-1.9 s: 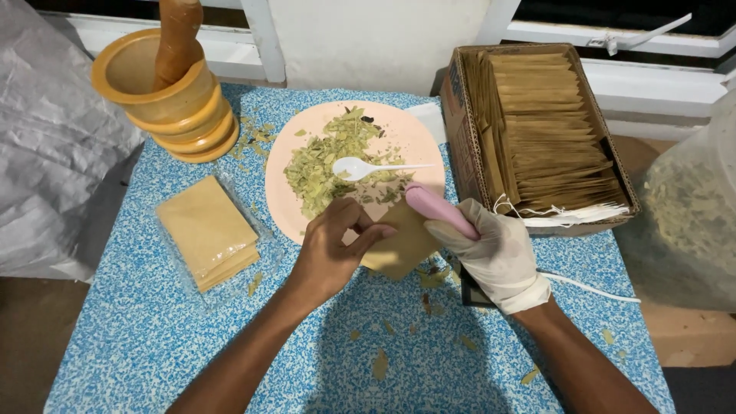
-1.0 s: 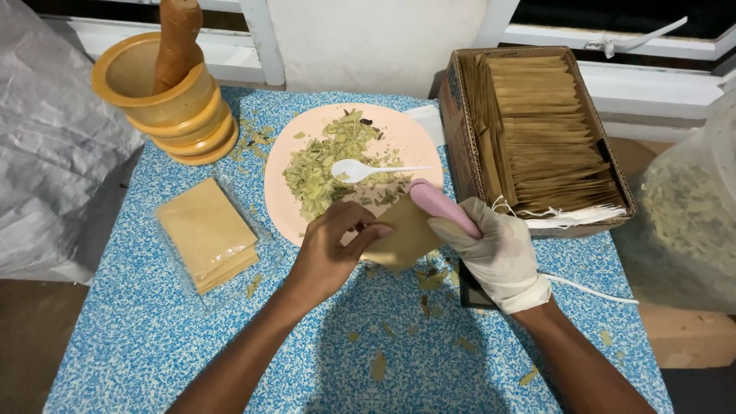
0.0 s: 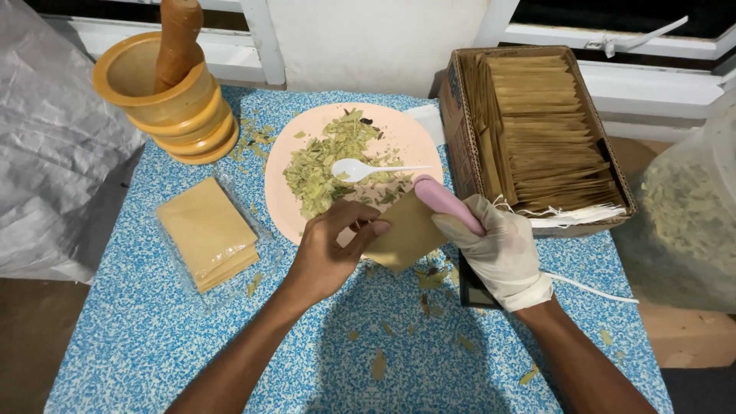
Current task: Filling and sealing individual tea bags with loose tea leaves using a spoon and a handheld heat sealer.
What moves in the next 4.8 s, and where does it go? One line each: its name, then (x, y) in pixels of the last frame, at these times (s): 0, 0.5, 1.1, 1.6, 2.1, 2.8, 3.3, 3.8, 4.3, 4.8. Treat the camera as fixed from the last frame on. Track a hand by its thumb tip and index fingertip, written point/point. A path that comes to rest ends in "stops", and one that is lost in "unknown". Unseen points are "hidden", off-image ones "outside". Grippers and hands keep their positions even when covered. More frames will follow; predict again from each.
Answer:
brown paper sachet: (405, 232) (400, 239) (396, 245) (395, 246) (397, 242) (399, 237) (397, 243) (400, 237) stops
left hand: (383, 225)/(380, 225) (385, 227)/(385, 227) (385, 230)/(383, 237) (391, 236)/(382, 245) (394, 243)/(378, 254) (397, 246)/(378, 249) (381, 222)/(376, 231) stops
right hand: (436, 218)/(452, 221) (428, 225)/(447, 233) (418, 231)/(439, 234) (417, 232)/(439, 237) (432, 224)/(449, 231) (435, 224)/(452, 226) (427, 226)/(446, 230) (437, 223)/(452, 227) stops

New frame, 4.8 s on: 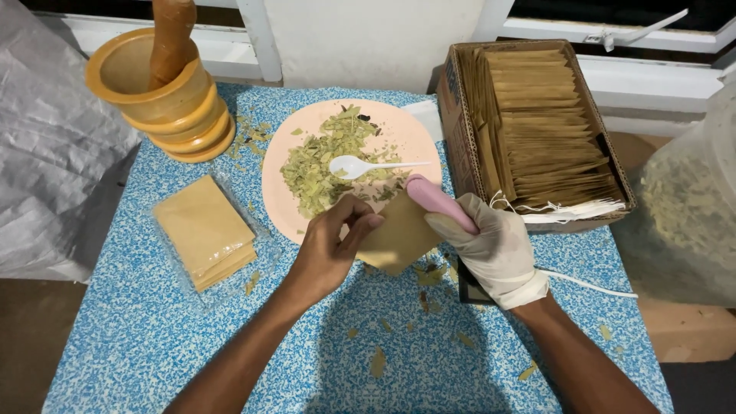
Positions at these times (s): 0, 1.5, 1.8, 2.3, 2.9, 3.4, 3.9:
brown paper sachet: (397, 233) (393, 247) stops
pink handheld heat sealer: (451, 210) (438, 222) stops
right hand: (434, 221)/(452, 226) (415, 229)/(432, 234) (418, 231)/(436, 231) (415, 231)/(432, 231) (417, 230)/(434, 231) stops

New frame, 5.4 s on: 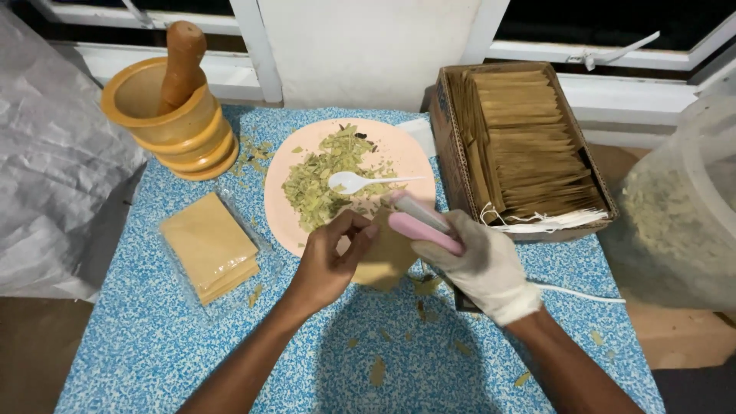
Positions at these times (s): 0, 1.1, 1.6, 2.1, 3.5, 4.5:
brown paper sachet: (385, 253) (386, 238) (403, 217) (523, 136) (506, 146) (496, 147)
pink handheld heat sealer: (437, 231) (553, 294) (568, 295) stops
left hand: (372, 228)/(378, 236) (368, 222)/(371, 230) (372, 196)/(383, 188) (459, 185)/(461, 166) (485, 196)/(472, 154) (495, 202)/(464, 147)
right hand: (414, 248)/(430, 239) (522, 313)/(553, 250) (415, 241)/(430, 196) (526, 161)/(532, 151) (517, 155)/(532, 120) (504, 159)/(517, 125)

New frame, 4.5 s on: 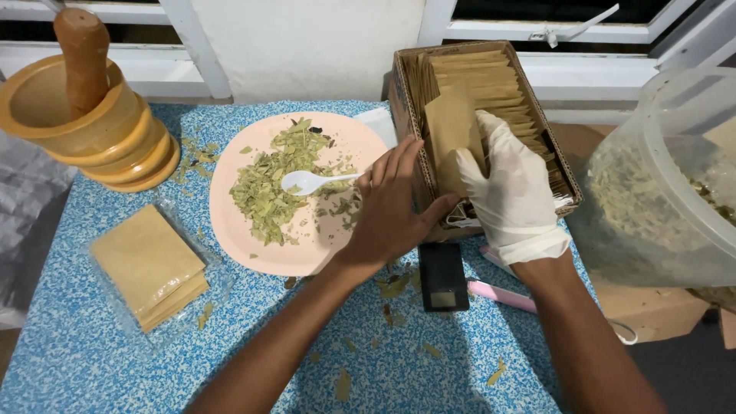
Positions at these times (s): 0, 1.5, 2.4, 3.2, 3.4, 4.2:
brown paper sachet: (454, 138) (453, 149) (439, 148) (440, 165) (440, 167) (444, 172)
left hand: (456, 198)/(421, 140) (424, 111)/(420, 153) (414, 94)/(404, 81) (433, 134)/(422, 120) (437, 140)/(424, 121) (445, 153)/(418, 121)
right hand: (463, 150)/(474, 113) (460, 163)/(471, 122) (439, 166)/(442, 139) (441, 177)/(451, 174) (436, 185)/(443, 180) (437, 196)/(458, 179)

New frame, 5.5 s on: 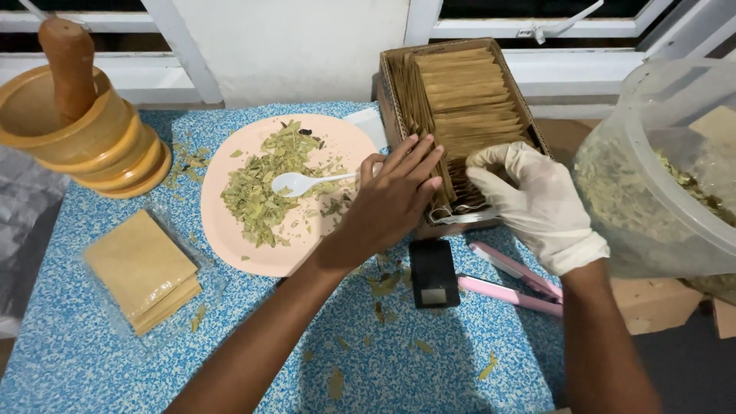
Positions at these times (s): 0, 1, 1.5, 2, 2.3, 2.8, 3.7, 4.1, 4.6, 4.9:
white drawstring tea bag: hidden (463, 174) (345, 226) (332, 262) (331, 258) (326, 257) (328, 260) (323, 261) (324, 260) (330, 270)
left hand: (439, 181)/(442, 148) (455, 196)/(453, 187) (338, 222)/(337, 229) (332, 244)/(325, 247) (328, 245)/(327, 242) (298, 228)/(298, 215) (323, 242)/(320, 237) (325, 247)/(321, 243) (326, 250)/(326, 249) (330, 251)/(329, 248)
right hand: (465, 169)/(472, 169) (481, 161)/(473, 150) (341, 214)/(344, 189) (326, 251)/(331, 249) (329, 250)/(332, 254) (335, 253)/(335, 252) (335, 248)/(336, 251) (327, 256)/(323, 253) (320, 260)/(321, 255) (338, 262)/(338, 251)

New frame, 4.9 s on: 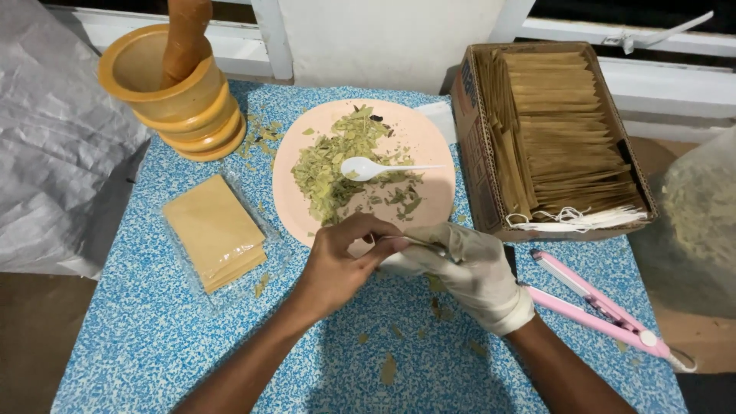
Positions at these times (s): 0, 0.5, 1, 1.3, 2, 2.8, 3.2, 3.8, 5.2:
white drawstring tea bag: (399, 260) (399, 255) (412, 255) (419, 261) (431, 250) (417, 264) (414, 252) (413, 247) (408, 241)
left hand: (404, 242)/(402, 239) (395, 235)/(401, 238) (400, 238)/(406, 235) (397, 239)/(407, 240) (380, 246)/(381, 253) (403, 249)/(400, 215) (400, 244)/(401, 223) (392, 236)/(396, 232) (387, 233)/(390, 224)
right hand: (407, 254)/(408, 243) (403, 252)/(406, 244) (418, 246)/(425, 237) (420, 239)/(427, 230) (426, 226)/(435, 219) (407, 247)/(413, 240) (402, 250)/(415, 228) (409, 243)/(422, 229) (442, 262)/(436, 243)

